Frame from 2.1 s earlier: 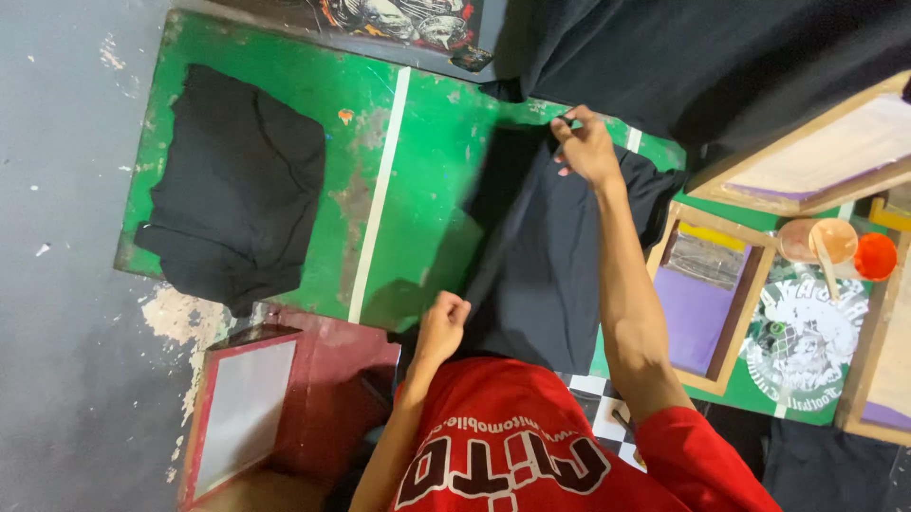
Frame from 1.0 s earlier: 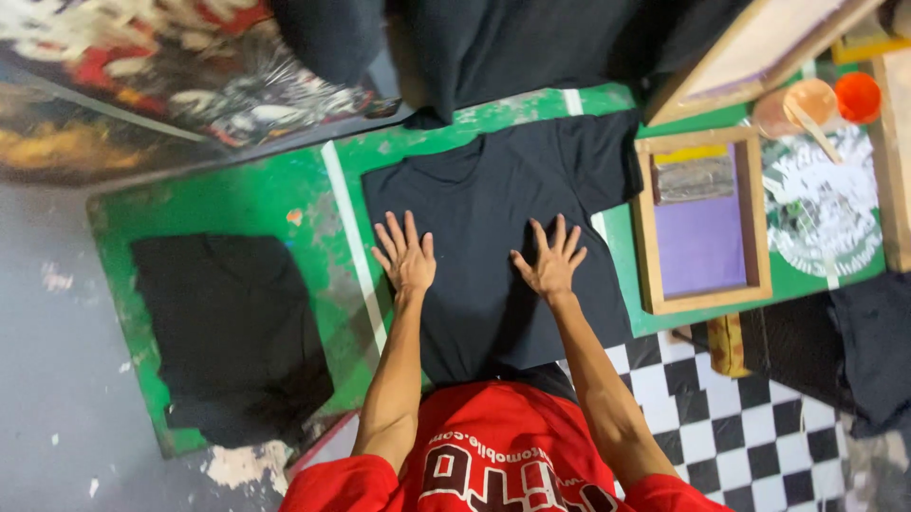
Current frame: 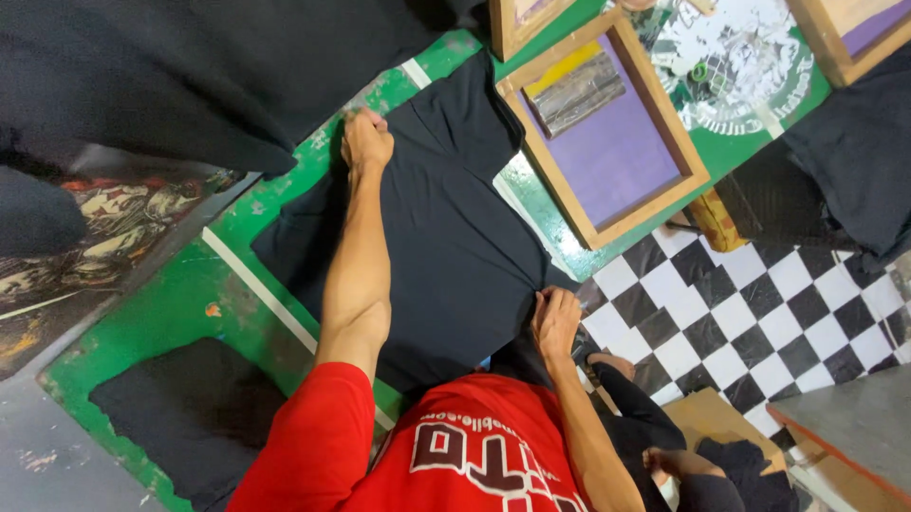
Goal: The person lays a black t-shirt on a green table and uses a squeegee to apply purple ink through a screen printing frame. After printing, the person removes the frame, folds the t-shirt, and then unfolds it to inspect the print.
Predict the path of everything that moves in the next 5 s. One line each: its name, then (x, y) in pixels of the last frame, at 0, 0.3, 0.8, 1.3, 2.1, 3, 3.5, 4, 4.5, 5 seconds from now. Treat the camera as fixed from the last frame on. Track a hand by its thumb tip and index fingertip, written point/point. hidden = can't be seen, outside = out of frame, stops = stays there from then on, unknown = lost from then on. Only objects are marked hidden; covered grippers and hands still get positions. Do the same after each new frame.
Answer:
black t-shirt: (420, 242) (422, 245) (397, 275) (393, 260) (357, 274) (360, 254) (353, 253) (364, 247) stops
small wooden printing frame with purple screen: (604, 129) (604, 129) (604, 129) (604, 129) (604, 129) (604, 129) (604, 129) (604, 129) (604, 129) (547, 141)
left hand: (382, 124)/(380, 124) (381, 124)/(379, 122) (363, 115)/(365, 116) (329, 272)/(310, 264) (315, 260)/(295, 244) (362, 368)/(360, 373) (342, 361)/(321, 362) (363, 297)/(335, 284) (451, 258)/(448, 246) (513, 169)/(513, 165)
right hand: (535, 292)/(545, 295) (536, 301)/(546, 301) (529, 341)/(542, 353) (516, 274)/(534, 267) (379, 215)/(380, 181) (489, 287)/(496, 287) (485, 275)/(500, 258) (421, 256)/(420, 218) (513, 232)/(521, 222) (608, 134)/(616, 126)

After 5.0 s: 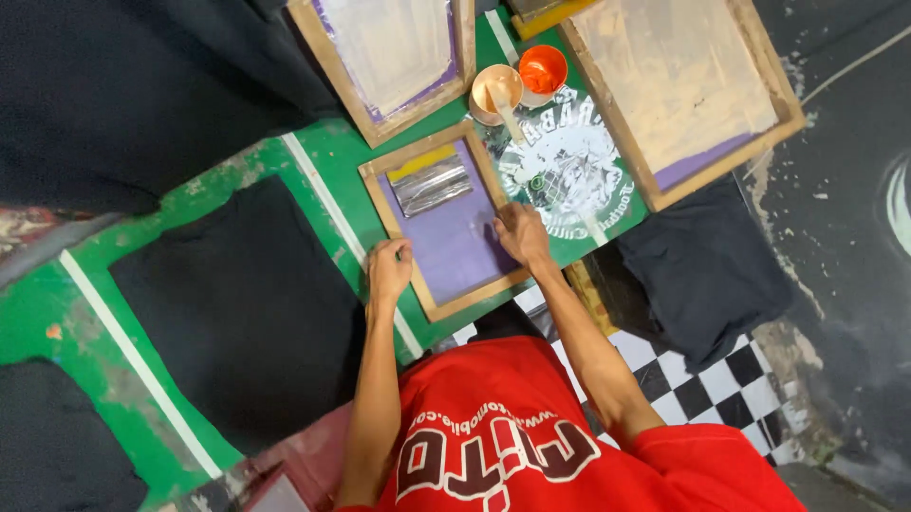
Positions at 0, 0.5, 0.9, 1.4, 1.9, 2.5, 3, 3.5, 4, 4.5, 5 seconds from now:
small wooden printing frame with purple screen: (448, 220) (453, 232) (444, 244) (319, 314) (301, 319) (302, 316) (302, 317) (302, 316) (303, 315) (295, 318) (292, 318)
squeegee with yellow blade: (428, 181) (436, 191) (422, 205) (287, 281) (270, 286) (272, 284) (272, 284) (273, 284) (273, 282) (279, 278) (282, 277)
left hand: (408, 249)/(410, 244) (413, 248)/(383, 237) (402, 264)/(386, 260) (269, 345)/(251, 336) (249, 350)/(241, 339) (250, 348)/(242, 340) (250, 348)/(241, 340) (252, 346)/(241, 337) (254, 344)/(239, 336) (288, 317)/(271, 270) (291, 305)/(271, 267)
right hand: (493, 223)/(503, 215) (504, 224)/(510, 201) (494, 231)/(500, 210) (363, 308)/(373, 278) (342, 312)/(351, 292) (345, 309)/(354, 289) (347, 310)/(354, 287) (342, 309)/(352, 289) (342, 307)/(351, 287) (332, 300)/(327, 277) (330, 298)/(323, 277)

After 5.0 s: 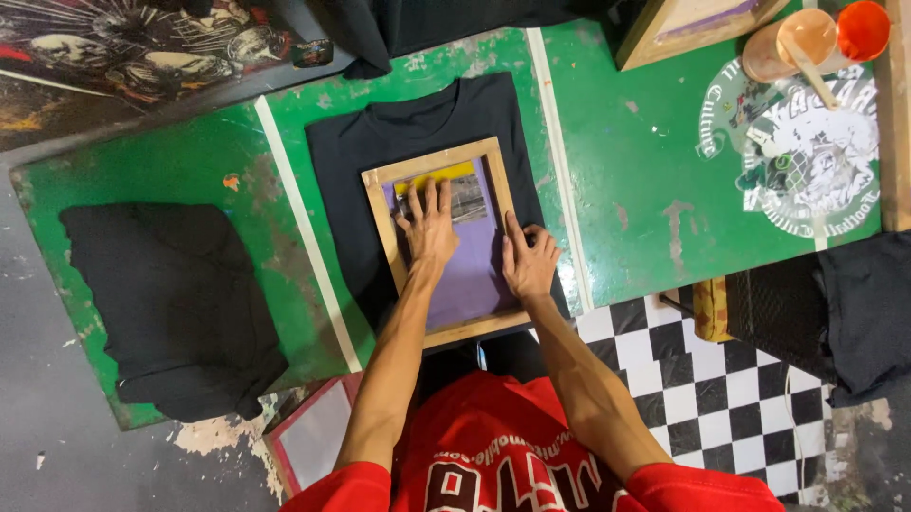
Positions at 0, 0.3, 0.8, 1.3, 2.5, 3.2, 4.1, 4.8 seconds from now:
squeegee with yellow blade: (440, 193) (438, 193) (459, 310) (442, 191) (441, 206) (442, 198) (451, 243) (457, 298)
left hand: (444, 226)/(445, 180) (444, 223)/(444, 178) (464, 331)/(465, 290) (444, 215)/(451, 175) (443, 229)/(449, 189) (447, 226)/(450, 181) (454, 267)/(459, 223) (461, 311)/(465, 274)

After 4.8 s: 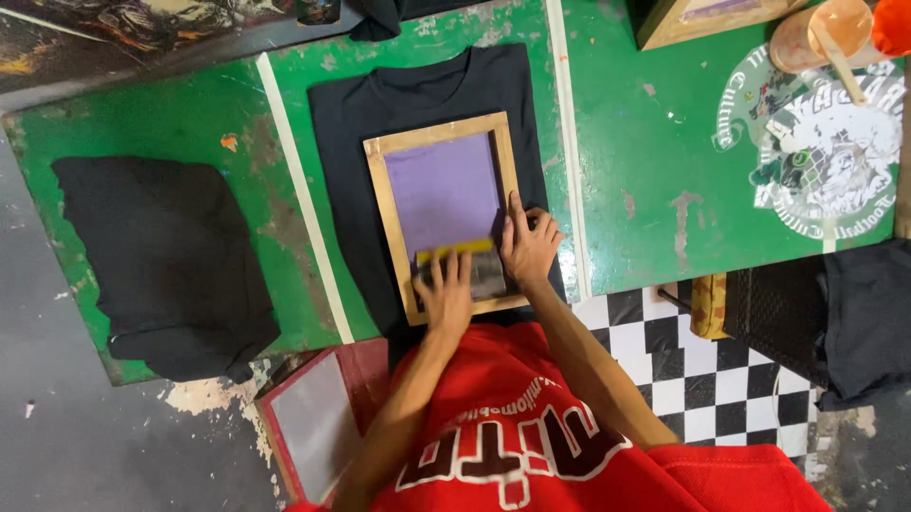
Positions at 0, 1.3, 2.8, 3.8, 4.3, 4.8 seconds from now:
small wooden printing frame with purple screen: (447, 218) (458, 206) (465, 247) (456, 218) (458, 213) (450, 215)
squeegee with yellow blade: (458, 273) (448, 161) (448, 196) (444, 175) (446, 163) (440, 169)
left hand: (461, 287)/(467, 249) (448, 298)/(430, 255) (429, 343)/(427, 315) (434, 323)/(425, 313) (451, 203)/(459, 165) (450, 200)/(456, 149)
right hand: (506, 217)/(511, 192) (504, 307)/(515, 259) (523, 335)/(530, 311) (514, 308)/(518, 290) (501, 221)/(512, 192) (505, 219)/(510, 191)

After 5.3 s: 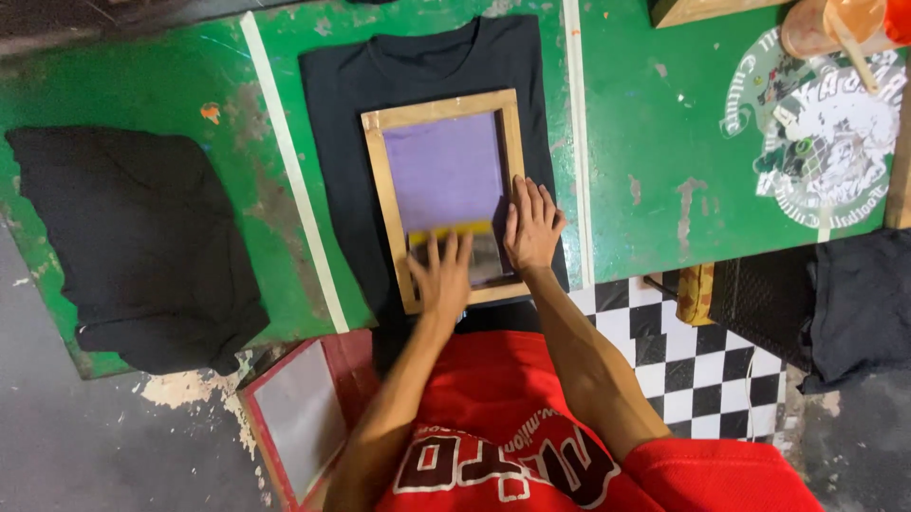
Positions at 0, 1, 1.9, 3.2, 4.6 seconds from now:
squeegee with yellow blade: (454, 256) (451, 222) (442, 161) (448, 202) (453, 285)
left hand: (457, 269)/(470, 232) (457, 238)/(467, 197) (447, 187)/(461, 142) (454, 222)/(463, 178) (458, 306)/(467, 266)

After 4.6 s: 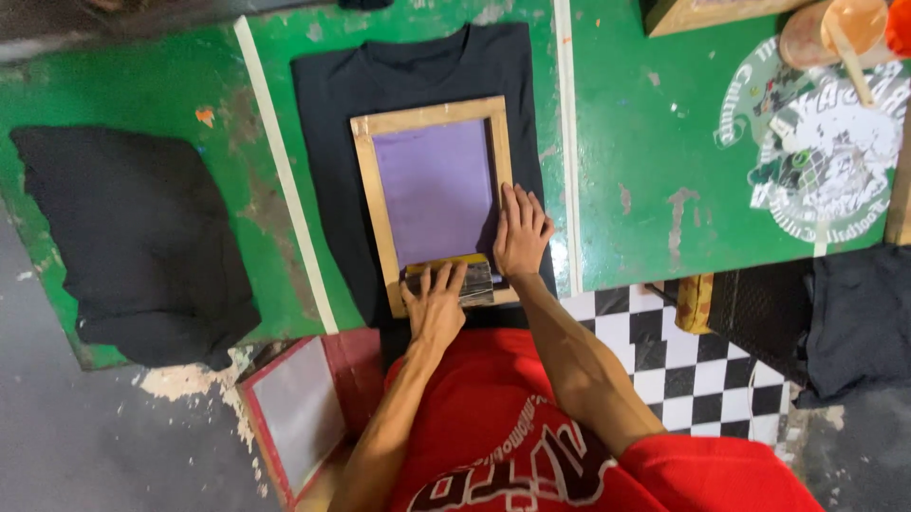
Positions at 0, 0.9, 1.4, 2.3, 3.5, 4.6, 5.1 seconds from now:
small wooden printing frame with purple screen: (440, 206) (447, 210) (446, 198) (455, 218) (456, 212) (450, 202) (441, 201)
squeegee with yellow blade: (448, 282) (439, 163) (440, 154) (446, 175) (445, 167) (443, 148) (436, 149)
left hand: (453, 303)/(464, 262) (445, 227)/(450, 168) (438, 301)/(412, 274) (422, 323)/(417, 302) (420, 316)/(417, 293) (446, 195)/(449, 143) (434, 186)/(441, 130)
right hand: (503, 213)/(504, 183) (507, 215)/(510, 185) (494, 231)/(506, 195) (516, 315)/(519, 294) (519, 309)/(524, 287) (508, 209)/(519, 191) (502, 210)/(504, 185)

